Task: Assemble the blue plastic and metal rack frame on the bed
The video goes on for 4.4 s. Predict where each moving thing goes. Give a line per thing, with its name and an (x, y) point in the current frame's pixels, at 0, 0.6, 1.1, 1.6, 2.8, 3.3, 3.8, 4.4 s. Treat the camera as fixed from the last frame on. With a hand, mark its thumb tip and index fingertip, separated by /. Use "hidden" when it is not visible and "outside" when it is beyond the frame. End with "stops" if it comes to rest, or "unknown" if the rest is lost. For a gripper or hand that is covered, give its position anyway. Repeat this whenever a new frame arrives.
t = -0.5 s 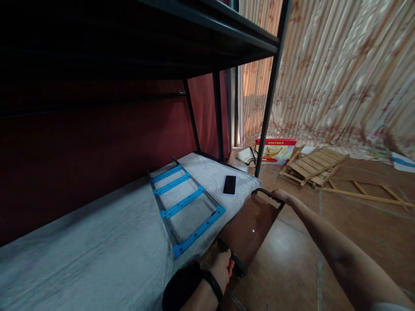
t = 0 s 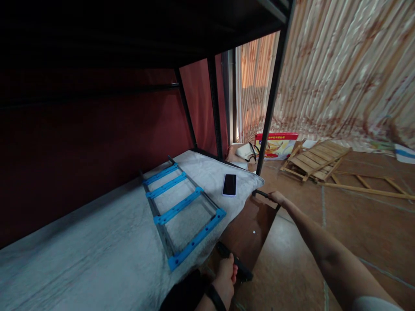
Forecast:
blue plastic and metal ladder frame: (179, 207) (179, 207) (179, 207) (179, 207) (179, 207) (179, 210) (162, 215) (83, 293)
left hand: (230, 254)/(236, 261) (235, 259)/(241, 266) (238, 258)/(241, 269) (234, 261)/(239, 268) outside outside outside outside
right hand: (266, 195)/(267, 200) (267, 198)/(270, 200) (270, 196)/(269, 198) (274, 198)/(273, 200) (219, 209)/(217, 203) (210, 206)/(211, 205) (196, 209)/(199, 205) (132, 283)/(141, 271)

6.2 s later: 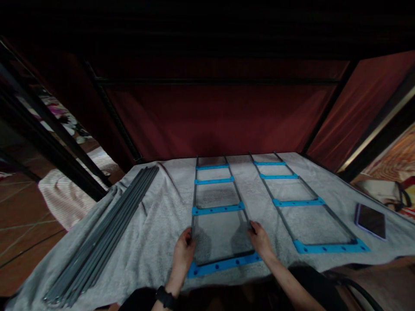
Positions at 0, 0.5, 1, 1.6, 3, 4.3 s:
left hand: (193, 240)/(193, 230) (191, 239)/(192, 230) (192, 235)/(192, 227) (194, 227)/(191, 217) (193, 212)/(193, 217) (194, 218)/(192, 221)
right hand: (251, 230)/(247, 222) (251, 232)/(247, 221) (246, 232)/(245, 217) (247, 232)/(245, 216) (243, 219)/(240, 209) (249, 222)/(244, 211)

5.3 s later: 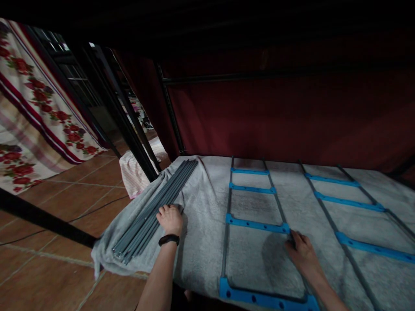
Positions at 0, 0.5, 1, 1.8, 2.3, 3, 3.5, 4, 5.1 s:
gray metal rod: hidden hidden (164, 214) (246, 209) (279, 230) outside outside (414, 166) (332, 124)
left hand: (173, 210)/(173, 211) (168, 207)/(168, 207) (172, 208)/(169, 206) (235, 218)/(236, 214) (253, 235)/(255, 224) (232, 218)/(230, 210) (231, 220)/(231, 212) (230, 221)/(232, 212) (228, 222)/(232, 212)
right hand: (289, 242)/(289, 231) (289, 242)/(289, 230) (288, 242)/(289, 230) (286, 231)/(283, 221) (299, 225)/(294, 227) outside outside (395, 158)/(384, 173) (304, 137)/(302, 148)

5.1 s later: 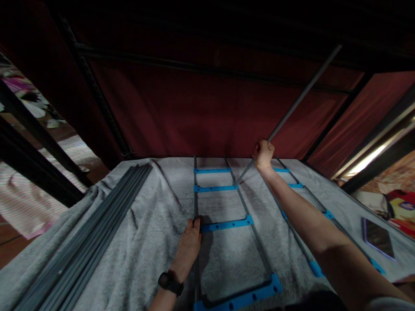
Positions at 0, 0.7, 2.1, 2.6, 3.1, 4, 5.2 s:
blue plastic and metal ladder frame: (224, 225) (224, 223) hidden (224, 232) stops
gray metal rod: (279, 127) (254, 124) (263, 125) (275, 126) (274, 128) (268, 125) hidden
right hand: (260, 139)/(259, 148) (241, 137)/(247, 146) (237, 157)/(245, 163) (242, 161)/(249, 170) (244, 160)/(249, 169) (242, 160)/(252, 167) unknown

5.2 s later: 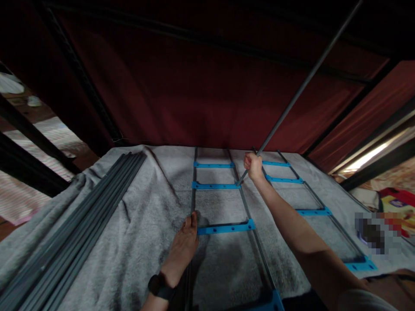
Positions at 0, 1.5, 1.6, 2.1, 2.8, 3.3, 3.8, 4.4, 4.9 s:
gray metal rod: hidden hidden hidden hidden (85, 252) (133, 206) (240, 198) (271, 217) (278, 209)
left hand: (192, 237)/(197, 213) (196, 232)/(194, 211) (196, 229)/(192, 211) (165, 215)/(163, 210) (101, 235)/(100, 235) (133, 214)/(128, 216) (204, 229)/(195, 238) (217, 237)/(221, 235) (227, 239)/(226, 233)

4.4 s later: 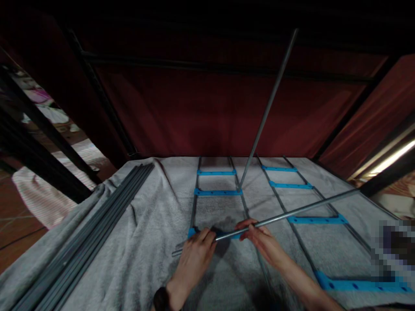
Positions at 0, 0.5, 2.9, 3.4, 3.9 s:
gray metal rod: (266, 222) (272, 214) (263, 116) (256, 115) (250, 114)
left hand: (213, 242)/(217, 241) (222, 244)/(223, 239) (194, 227)/(198, 223) stops
right hand: (250, 226)/(242, 228) (256, 222)/(253, 220) (244, 140)/(245, 147) unknown

